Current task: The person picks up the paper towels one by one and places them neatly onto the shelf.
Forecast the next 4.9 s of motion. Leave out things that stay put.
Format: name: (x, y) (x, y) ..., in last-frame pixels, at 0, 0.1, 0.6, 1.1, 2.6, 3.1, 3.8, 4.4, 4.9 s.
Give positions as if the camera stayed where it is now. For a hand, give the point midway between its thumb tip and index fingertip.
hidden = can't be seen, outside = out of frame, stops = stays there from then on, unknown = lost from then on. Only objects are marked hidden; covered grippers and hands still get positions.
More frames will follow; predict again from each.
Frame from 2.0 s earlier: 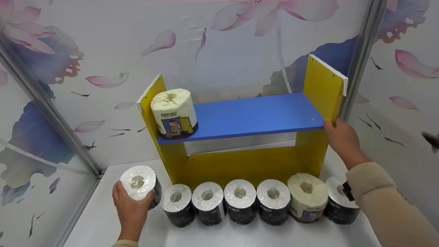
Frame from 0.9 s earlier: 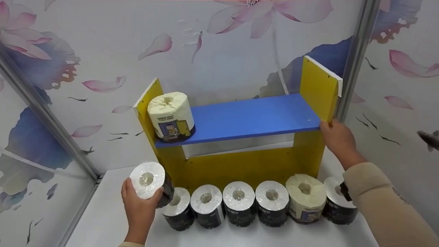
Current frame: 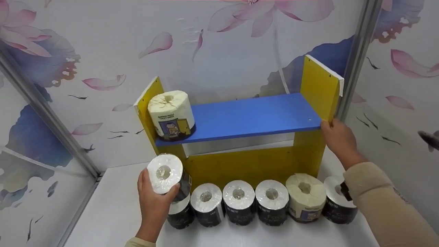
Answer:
black-wrapped paper roll: (169, 178) (170, 177) (182, 171) (189, 164) (204, 126) (203, 123) (204, 117) (205, 114) (206, 112)
left hand: (166, 176) (167, 175) (179, 170) (186, 163) (200, 121) (201, 117) (204, 109) (207, 107) (207, 105)

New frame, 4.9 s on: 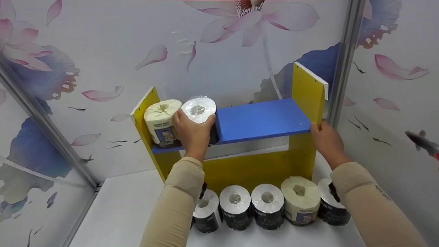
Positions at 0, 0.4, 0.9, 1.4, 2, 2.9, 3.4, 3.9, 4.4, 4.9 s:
left hand: (200, 112) (201, 110) (202, 109) (203, 108) (203, 108) (203, 107) (203, 108) (204, 108) (198, 116) (195, 128)

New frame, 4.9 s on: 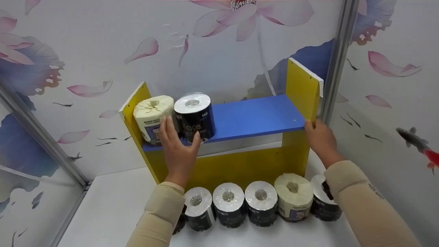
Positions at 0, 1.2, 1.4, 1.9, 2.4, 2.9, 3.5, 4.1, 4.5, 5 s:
black-wrapped paper roll: (180, 222) (180, 222) (180, 222) (180, 222) (180, 222) (180, 222) (180, 222) (165, 212) (163, 211) (162, 209)
left hand: (188, 125) (188, 162) (188, 166) (183, 177) (175, 186) (167, 197) (167, 203) (166, 207) stops

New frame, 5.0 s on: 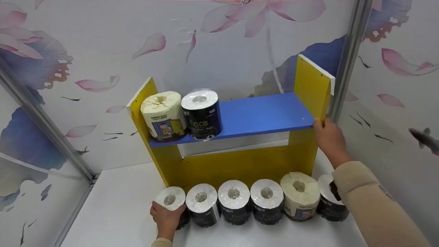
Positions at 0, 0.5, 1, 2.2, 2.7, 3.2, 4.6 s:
black-wrapped paper roll: (172, 207) (172, 206) (171, 207) (171, 207) (169, 205) (165, 204) (163, 197)
left hand: (172, 204) (171, 204) (171, 204) (169, 205) (167, 204) (164, 203) (163, 196)

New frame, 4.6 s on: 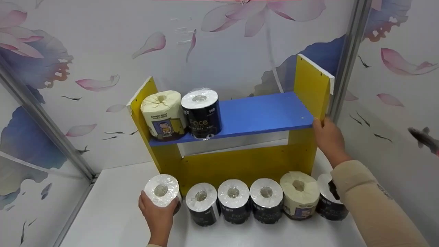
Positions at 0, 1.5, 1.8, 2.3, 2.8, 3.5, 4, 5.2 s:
black-wrapped paper roll: (163, 195) (167, 186) (171, 183) (176, 180) (181, 177) (193, 171) (199, 164) (217, 146)
left hand: (162, 194) (168, 187) (172, 184) (176, 182) (180, 178) (190, 172) (195, 165) (212, 148)

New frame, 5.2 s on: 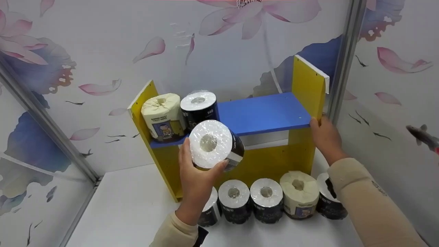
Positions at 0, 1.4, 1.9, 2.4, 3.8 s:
black-wrapped paper roll: (215, 147) (232, 123) (235, 117) (238, 114) (240, 105)
left hand: (211, 148) (229, 123) (233, 115) (238, 112) (239, 100)

